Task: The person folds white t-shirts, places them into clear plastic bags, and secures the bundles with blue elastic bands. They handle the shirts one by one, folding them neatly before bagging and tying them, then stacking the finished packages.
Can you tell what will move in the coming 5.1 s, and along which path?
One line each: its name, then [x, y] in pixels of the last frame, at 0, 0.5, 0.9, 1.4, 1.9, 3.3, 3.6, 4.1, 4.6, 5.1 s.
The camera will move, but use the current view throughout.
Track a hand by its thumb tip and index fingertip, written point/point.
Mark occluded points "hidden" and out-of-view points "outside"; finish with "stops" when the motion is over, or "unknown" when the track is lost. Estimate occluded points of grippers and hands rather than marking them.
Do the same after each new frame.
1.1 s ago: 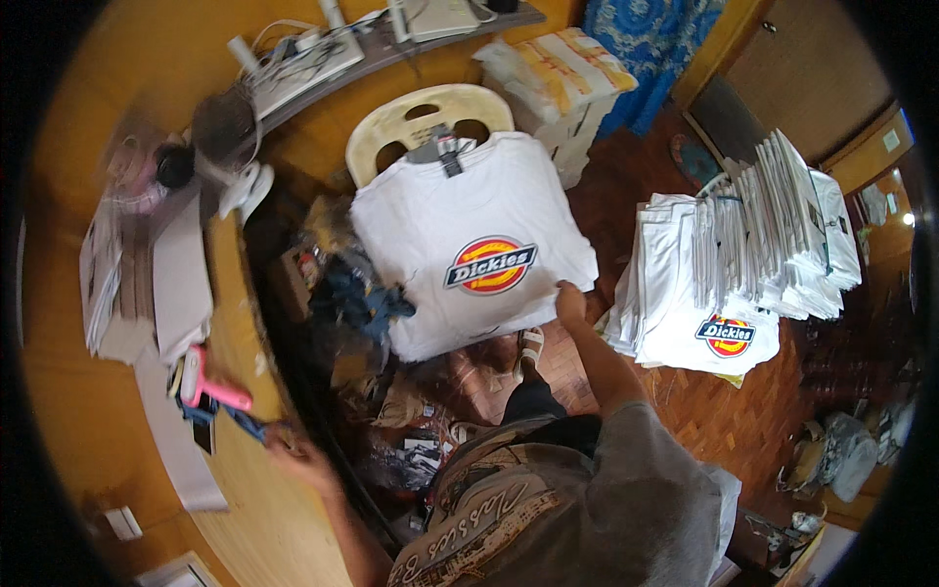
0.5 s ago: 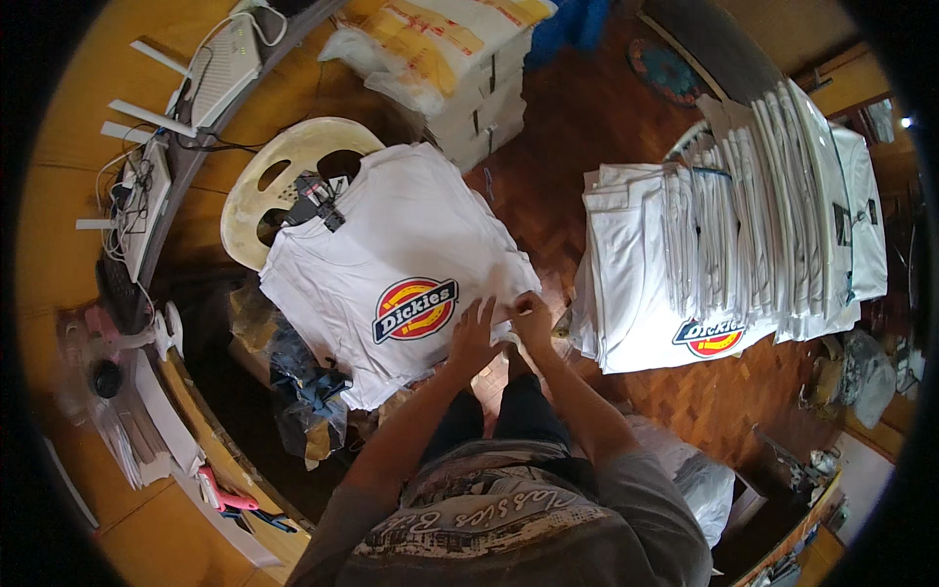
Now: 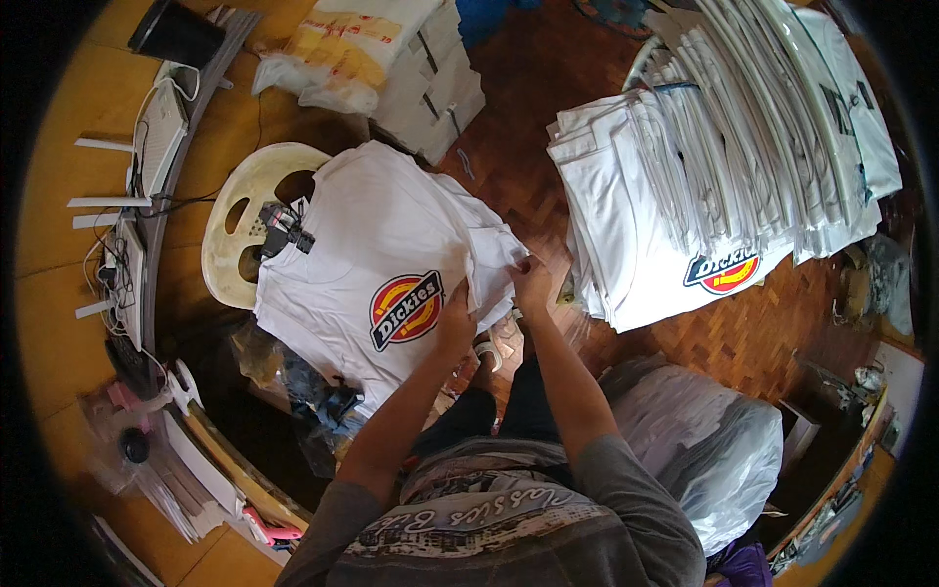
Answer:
left hand: [473, 301]/[468, 274] [463, 299]/[456, 282] [464, 302]/[458, 282] [463, 289]/[454, 288] [460, 288]/[453, 284] [455, 300]/[448, 291] stops
right hand: [509, 270]/[518, 266] [524, 264]/[530, 258] [514, 270]/[520, 267] [521, 266]/[527, 263] [517, 258]/[525, 248] [470, 292]/[471, 284] [510, 272]/[516, 264] [506, 277]/[512, 270] [516, 269]/[523, 269] [484, 276]/[487, 271]

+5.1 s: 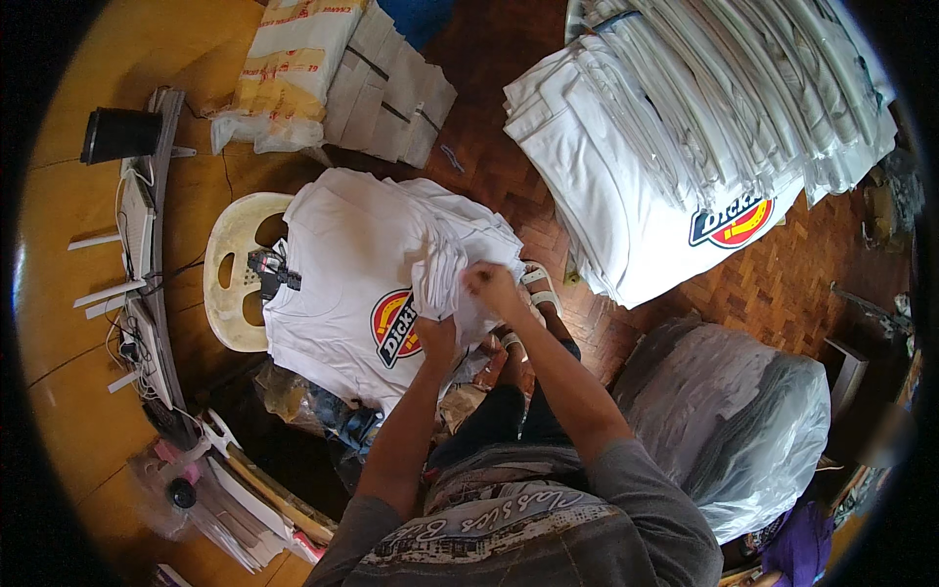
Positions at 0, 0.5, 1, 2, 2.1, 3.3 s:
stack of white Dickies t-shirts: [365, 285] [368, 284] [364, 298] [379, 382] [374, 377] [396, 284]
left hand: [449, 306]/[440, 297] [462, 300]/[446, 287] [485, 332]/[463, 319] [322, 340]/[329, 321] [309, 338]/[317, 320] [491, 459]/[487, 448]
right hand: [472, 276]/[474, 270] [466, 272]/[475, 266] [448, 279]/[463, 227] [379, 584]/[341, 552] [384, 579]/[352, 545] [472, 359]/[481, 353]

